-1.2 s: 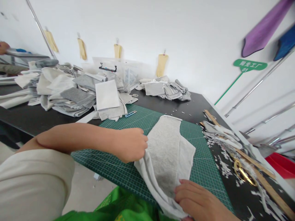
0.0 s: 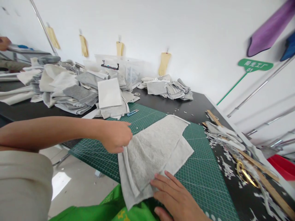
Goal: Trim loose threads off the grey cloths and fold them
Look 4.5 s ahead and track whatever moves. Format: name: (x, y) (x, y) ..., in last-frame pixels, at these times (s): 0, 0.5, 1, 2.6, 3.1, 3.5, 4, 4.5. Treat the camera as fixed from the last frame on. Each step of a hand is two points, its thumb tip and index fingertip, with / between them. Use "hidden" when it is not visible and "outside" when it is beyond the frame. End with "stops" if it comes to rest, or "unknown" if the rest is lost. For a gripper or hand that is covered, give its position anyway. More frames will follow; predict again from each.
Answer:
grey cloth: (153, 157) (150, 161) (150, 160) (152, 157) (153, 158) stops
left hand: (123, 147)/(121, 146) (180, 157)/(173, 145) (177, 143)/(173, 141) (171, 130)/(167, 131) (169, 134)/(165, 134) (170, 126)/(166, 128) (169, 128)/(165, 129) (172, 149)/(168, 148)
right hand: (159, 209)/(156, 197) (188, 145)/(188, 150) (185, 145)/(183, 150) unknown

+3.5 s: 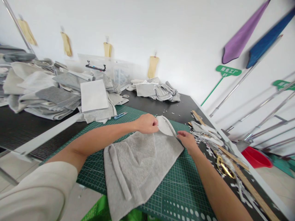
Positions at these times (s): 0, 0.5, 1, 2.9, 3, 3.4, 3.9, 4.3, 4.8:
grey cloth: (140, 161) (139, 161) (141, 162) (147, 157) (148, 157) (146, 164) (145, 166) (146, 166) (142, 168)
left hand: (155, 127)/(152, 129) (155, 129)/(151, 131) (157, 150)/(153, 149) unknown
right hand: (178, 135)/(177, 134) (179, 132)/(178, 133) (181, 139)/(182, 142) (179, 135)/(180, 140) (181, 134)/(182, 139) (190, 132)/(190, 136) (190, 137)/(190, 138) (190, 135)/(192, 133) (158, 145)/(159, 140)

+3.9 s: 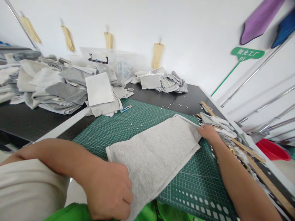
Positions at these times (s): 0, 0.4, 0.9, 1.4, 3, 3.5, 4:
grey cloth: (153, 157) (154, 157) (151, 159) (151, 160) (155, 157) (173, 148) (180, 134)
left hand: (114, 206)/(111, 214) (117, 214)/(119, 212) (155, 131)/(157, 127) (168, 126)/(158, 127) (172, 125)/(173, 125) (172, 111)/(173, 108) (168, 124)/(181, 108)
right hand: (199, 129)/(200, 131) (200, 127)/(202, 125) (166, 138)/(167, 133) (166, 139)/(165, 135) (200, 125)/(190, 124) (236, 137)/(198, 129) unknown

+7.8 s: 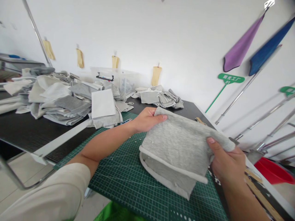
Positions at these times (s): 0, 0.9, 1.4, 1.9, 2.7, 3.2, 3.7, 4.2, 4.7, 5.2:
grey cloth: (179, 147) (163, 149) (168, 150) (172, 150) (172, 152) stops
left hand: (167, 117)/(168, 120) (162, 128)/(163, 128) (158, 131)/(159, 123) (158, 158)/(159, 154) (155, 157)/(156, 152) (159, 155)/(159, 150) (158, 151)/(157, 153) (159, 158)/(160, 153) (157, 152)/(156, 153) (153, 156)/(150, 156)
right hand: (209, 140)/(210, 134) (182, 138)/(181, 136) (186, 137)/(185, 135) (189, 138)/(188, 135) (189, 139)/(188, 137) stops

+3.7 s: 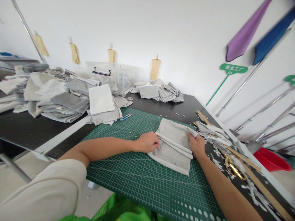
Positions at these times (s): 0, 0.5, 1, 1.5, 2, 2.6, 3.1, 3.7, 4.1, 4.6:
left hand: (158, 145)/(158, 146) (159, 151)/(160, 146) (157, 146)/(156, 146) (153, 150)/(151, 150) (166, 152)/(167, 153) (178, 166)/(177, 167) (178, 162)/(179, 163) (137, 134)/(137, 136) (140, 122)/(136, 122) (151, 122)/(153, 118)

